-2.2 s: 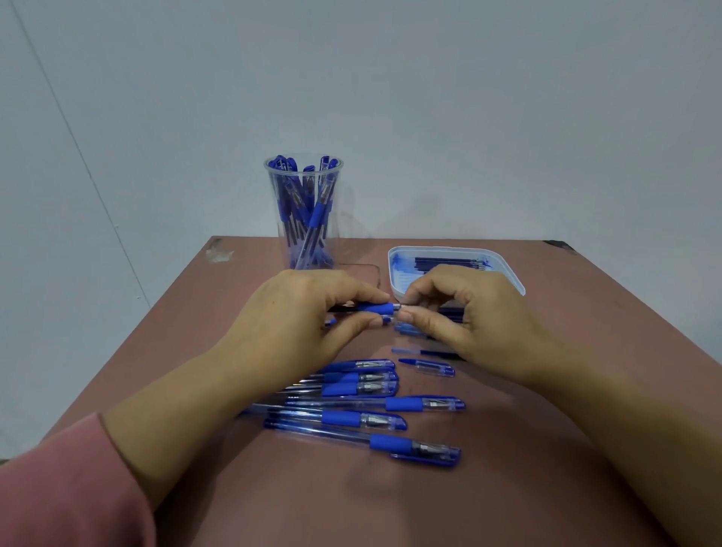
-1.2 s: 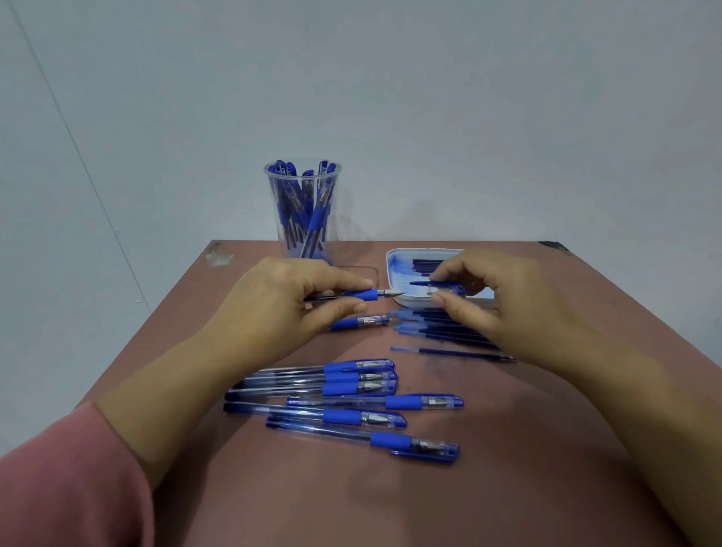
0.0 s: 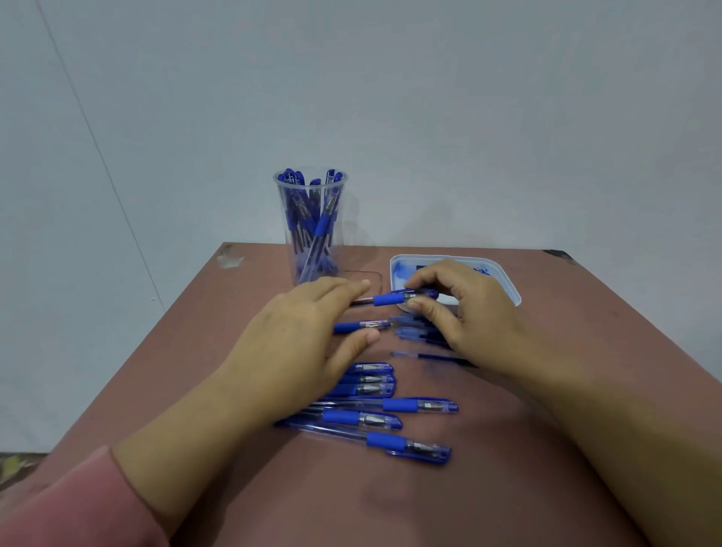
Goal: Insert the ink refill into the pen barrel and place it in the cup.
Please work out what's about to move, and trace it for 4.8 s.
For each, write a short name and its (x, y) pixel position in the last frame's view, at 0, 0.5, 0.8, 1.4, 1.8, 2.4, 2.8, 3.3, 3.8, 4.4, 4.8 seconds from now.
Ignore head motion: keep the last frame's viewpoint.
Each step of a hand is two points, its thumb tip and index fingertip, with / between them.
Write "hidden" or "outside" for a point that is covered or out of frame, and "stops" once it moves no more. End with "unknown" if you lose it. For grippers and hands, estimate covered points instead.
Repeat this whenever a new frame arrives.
blue gel pen: (372, 301) (403, 185) (368, 149) hidden hidden hidden hidden hidden hidden hidden hidden
blue gel pen: (338, 328) (338, 328) (338, 328) (338, 328) (338, 328) (366, 306) (382, 309) (363, 311) (332, 301) (344, 309) (352, 313)
clear pen cap with blue clip: (420, 294) (459, 172) (403, 124) hidden hidden hidden hidden hidden hidden hidden hidden
clear pen cap with blue clip: (376, 325) (376, 325) (376, 325) (376, 325) (376, 325) (418, 300) (433, 305) (412, 306) (445, 306) (419, 375) (421, 373)
silver pen tip cone: hidden hidden hidden hidden hidden hidden hidden hidden (378, 292) (394, 306) (402, 312)
left hand: (379, 329)/(370, 279) (369, 385)/(341, 312) (370, 385)/(342, 311) (372, 383)/(342, 310) (369, 383)/(342, 309) (376, 322)/(381, 292) (402, 316)/(411, 298) (393, 312)/(397, 296) (363, 302)/(376, 289) (370, 311)/(384, 292) (378, 320)/(394, 297)
right hand: (406, 298)/(404, 288) (442, 174)/(441, 161) (395, 128)/(411, 106) (361, 215)/(355, 208) (364, 324)/(362, 312) (415, 300)/(409, 300) (428, 309)/(426, 299) (410, 307)/(409, 297) (443, 307)/(446, 297) (418, 355)/(425, 343) (403, 310)/(398, 309)

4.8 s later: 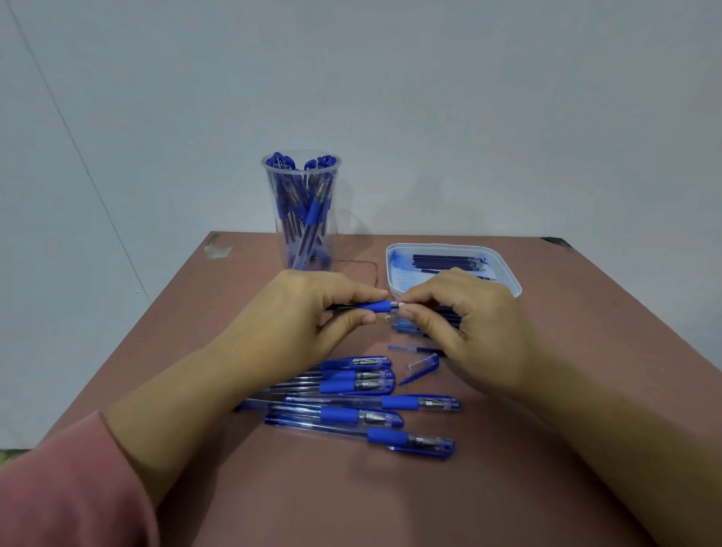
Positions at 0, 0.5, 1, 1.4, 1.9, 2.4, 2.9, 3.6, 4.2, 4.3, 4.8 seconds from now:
blue gel pen: (347, 307) (346, 307) (345, 305) (345, 309) (344, 307) (340, 302) (344, 304) (337, 301) (333, 307) stops
silver pen tip cone: (400, 306) (404, 305) (399, 304) (400, 308) (400, 307) (403, 303) (402, 304) (425, 299) (404, 354) stops
left hand: (376, 315)/(393, 289) (377, 315)/(394, 289) (374, 314)/(392, 287) (376, 315)/(390, 290) (374, 305)/(385, 289) (376, 300)/(376, 295) (378, 302)/(378, 296) (359, 300)/(360, 295) (361, 307)/(366, 297) stops
right hand: (402, 303)/(396, 302) (396, 315)/(397, 301) (400, 307)/(391, 293) (397, 312)/(388, 294) (396, 311)/(390, 299) (394, 311)/(391, 291) (400, 307)/(398, 284) (428, 299)/(416, 292) (401, 342)/(392, 339) (407, 324)/(408, 323) (424, 316)/(421, 308)

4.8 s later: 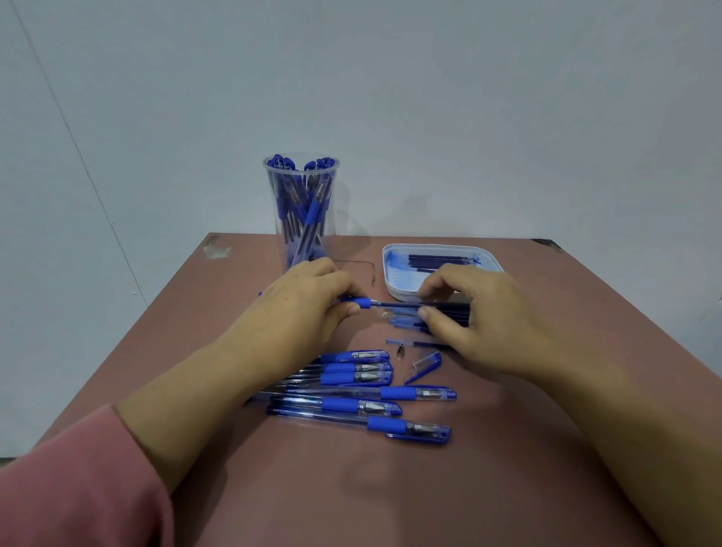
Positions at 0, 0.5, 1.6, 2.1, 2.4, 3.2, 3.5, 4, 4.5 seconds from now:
blue ink refill: (397, 306) (414, 306) (446, 343) stops
dark blue ink refill: hidden hidden (448, 276) (460, 256) (454, 293) (422, 310) (410, 303) (395, 304) hidden
left hand: (358, 300)/(366, 291) (363, 305)/(368, 295) (346, 298)/(351, 291) (346, 294)/(351, 285) (352, 294)/(357, 287) (363, 309)/(369, 301) (366, 303)/(374, 293) (369, 305)/(379, 294) (355, 295)/(362, 284)
right hand: (420, 310)/(418, 302) (412, 308)/(398, 300) (448, 273)/(440, 269) (450, 256)/(440, 252) (455, 300)/(439, 287) (418, 314)/(392, 300) (423, 308)/(415, 300) (409, 313)/(394, 296) (398, 340)/(390, 323)

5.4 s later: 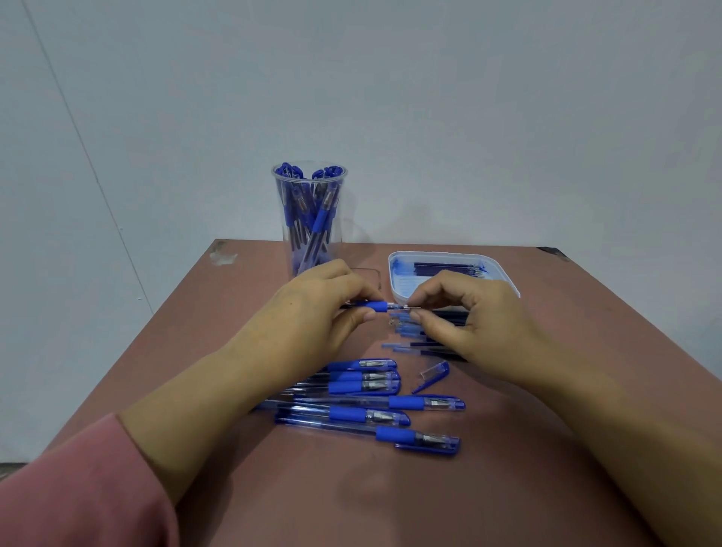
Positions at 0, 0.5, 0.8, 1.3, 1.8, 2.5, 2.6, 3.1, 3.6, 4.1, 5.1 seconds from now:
blue gel pen: (346, 305) (343, 299) (351, 307) (354, 307) (353, 309) (344, 303) (346, 304) (345, 303) (342, 298) (362, 313) (414, 197)
clear pen cap with blue clip: (432, 376) (432, 376) (432, 376) (432, 376) (432, 376) (432, 376) (432, 376) (432, 376) (445, 326) (426, 314) (470, 184)
silver pen tip cone: (413, 308) (421, 297) (410, 309) (408, 307) (407, 311) (405, 305) (406, 305) (398, 309) (393, 299) hidden hidden
left hand: (375, 308)/(382, 298) (371, 302)/(378, 291) (383, 311)/(389, 300) (386, 308)/(388, 300) (385, 312)/(388, 303) (384, 301)/(384, 294) (386, 302)/(384, 296) (377, 308)/(379, 300) (373, 301)/(374, 291) (388, 315)/(392, 303) (366, 376)/(349, 315)
right hand: (410, 313)/(409, 308) (420, 304)/(419, 292) (402, 316)/(403, 308) (403, 313)/(395, 291) (402, 313)/(400, 307) (401, 309)/(399, 302) (401, 307)/(398, 310) (422, 346)/(404, 309) (433, 337)/(434, 331) (410, 322)/(409, 309) (453, 185)/(451, 179)

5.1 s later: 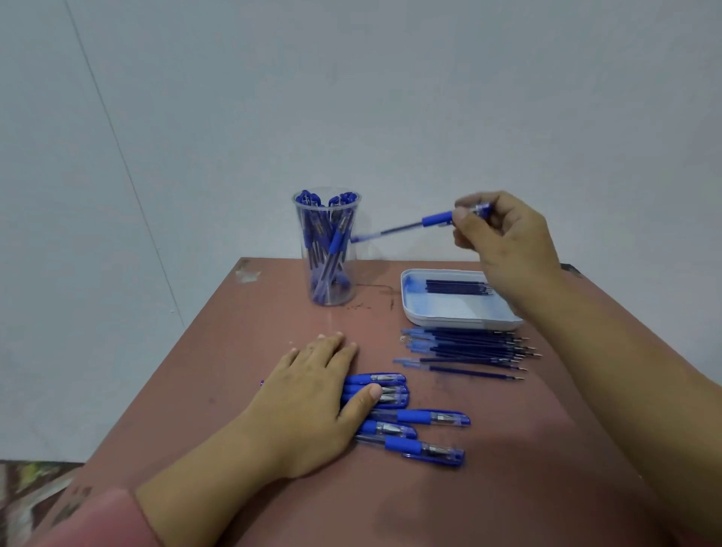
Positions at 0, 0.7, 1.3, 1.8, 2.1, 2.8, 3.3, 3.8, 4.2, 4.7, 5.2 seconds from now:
blue gel pen: (421, 223) (342, 215) hidden hidden hidden hidden hidden hidden hidden hidden hidden
blue gel pen: (387, 415) (387, 415) (387, 415) (390, 409) (387, 376) (373, 333) (372, 339) (346, 326) (350, 326) (361, 332) (363, 335)
clear pen cap with blue clip: (472, 212) (354, 187) hidden hidden hidden hidden hidden hidden hidden hidden hidden
clear pen cap with blue clip: (450, 418) (450, 418) (450, 418) (450, 410) (445, 360) (424, 328) (420, 336) (442, 347) (436, 385) stops
silver pen tip cone: hidden hidden hidden hidden hidden hidden hidden (390, 322) (401, 325) (406, 335) (408, 336)
left hand: (374, 389)/(362, 332) (374, 386)/(363, 327) (374, 384)/(363, 330) (376, 382)/(362, 334) (385, 376)/(373, 333) (404, 343)/(408, 319) (391, 337)/(405, 326) (363, 332)/(382, 314) (379, 332)/(388, 314) (389, 334)/(391, 326) (388, 335)/(395, 329)
right hand: (456, 212)/(454, 207) (358, 181)/(350, 171) (418, 347)/(410, 336) (433, 419)/(433, 405) (431, 371)/(431, 362) (419, 331)/(415, 320) (417, 336)/(416, 330) (440, 356)/(442, 345) (434, 392)/(434, 379) (410, 335)/(407, 342) (409, 337)/(404, 317)

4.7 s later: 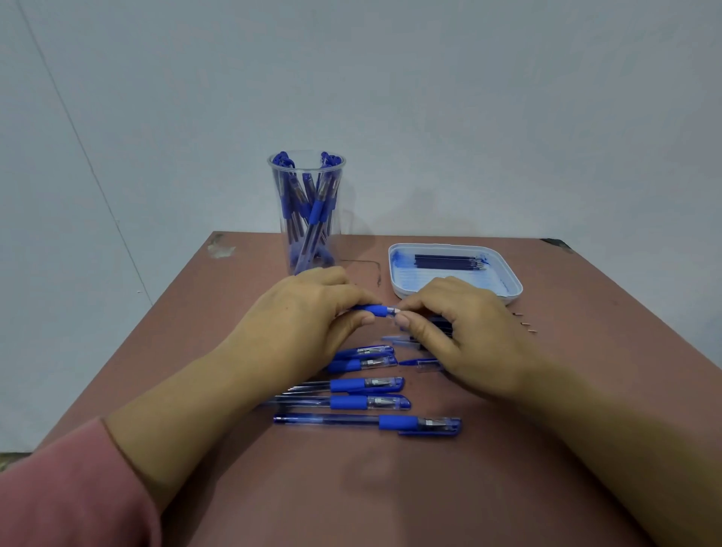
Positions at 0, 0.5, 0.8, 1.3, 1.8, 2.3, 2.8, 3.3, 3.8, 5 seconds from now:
blue gel pen: (347, 309) (349, 311) (349, 312) (348, 312) (348, 312) (348, 312) (348, 310) (347, 309) (332, 304) (336, 306)
silver pen tip cone: (397, 311) (399, 312) (404, 313) (400, 312) (404, 313) (402, 312) (406, 310) (403, 310) (407, 355) (405, 357)
left hand: (378, 309)/(381, 302) (377, 311)/(384, 305) (380, 311)/(384, 305) (381, 312)/(385, 305) (377, 314)/(384, 305) (381, 313)/(386, 305) (381, 308)/(386, 301) (381, 308)/(388, 300) (362, 304)/(367, 292) (369, 309)/(377, 297)
right hand: (402, 311)/(397, 319) (401, 313)/(394, 291) (398, 322)/(396, 305) (399, 315)/(393, 305) (397, 325)/(394, 303) (400, 312)/(394, 304) (396, 318)/(393, 290) (402, 309)/(390, 298) (408, 347)/(395, 350) (433, 310)/(419, 297)

